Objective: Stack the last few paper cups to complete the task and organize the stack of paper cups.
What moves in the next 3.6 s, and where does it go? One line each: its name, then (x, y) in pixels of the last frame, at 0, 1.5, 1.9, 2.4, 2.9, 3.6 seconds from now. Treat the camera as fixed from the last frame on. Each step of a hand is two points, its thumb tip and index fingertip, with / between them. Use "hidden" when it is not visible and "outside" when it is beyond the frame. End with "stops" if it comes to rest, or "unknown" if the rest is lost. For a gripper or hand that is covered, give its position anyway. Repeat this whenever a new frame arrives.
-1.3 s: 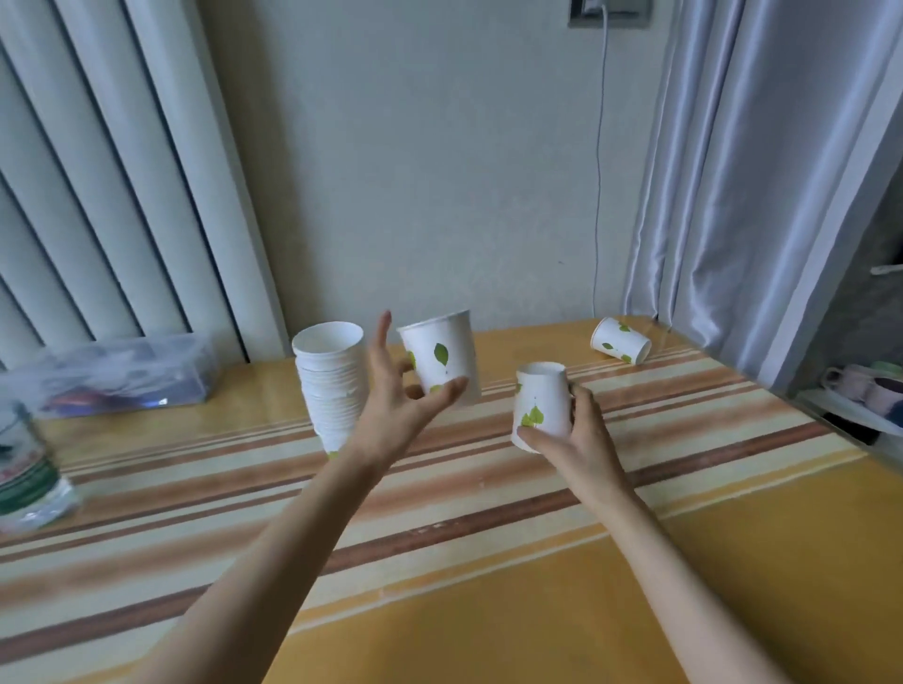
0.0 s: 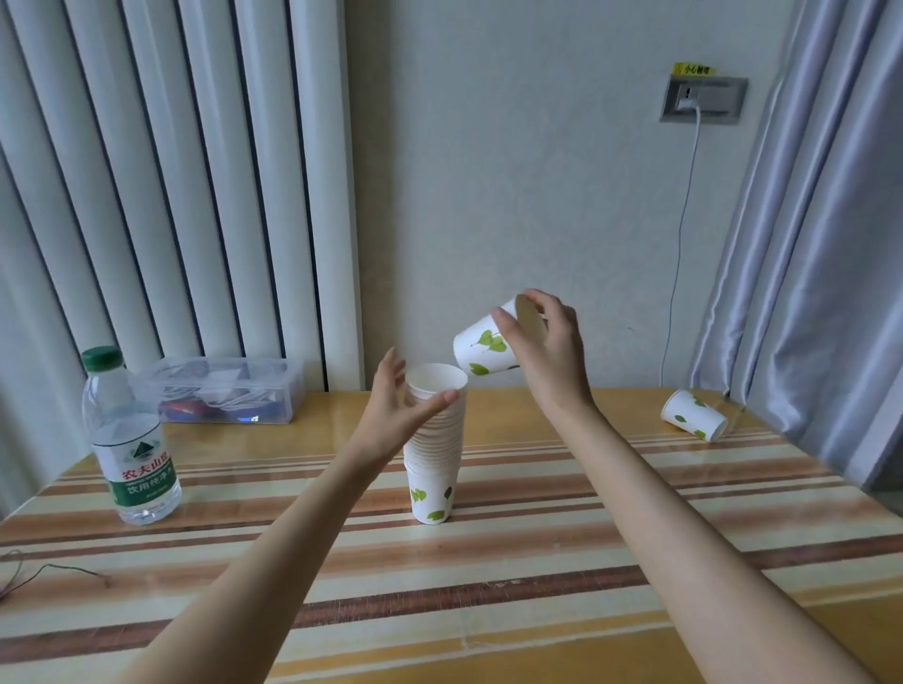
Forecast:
white paper cup with green leaves: (693, 415) (692, 414) (680, 408) (554, 449) (464, 320) (434, 383)
left hand: (453, 393)/(401, 348) (645, 508)/(622, 478) (643, 501)/(618, 474) (568, 445)/(546, 437) (412, 435)/(399, 416) (441, 508)/(426, 455)
right hand: (497, 310)/(519, 289) (703, 434)/(715, 418) (686, 423)/(707, 406) (571, 479)/(575, 434) (462, 319)/(494, 279) (429, 482)/(462, 427)

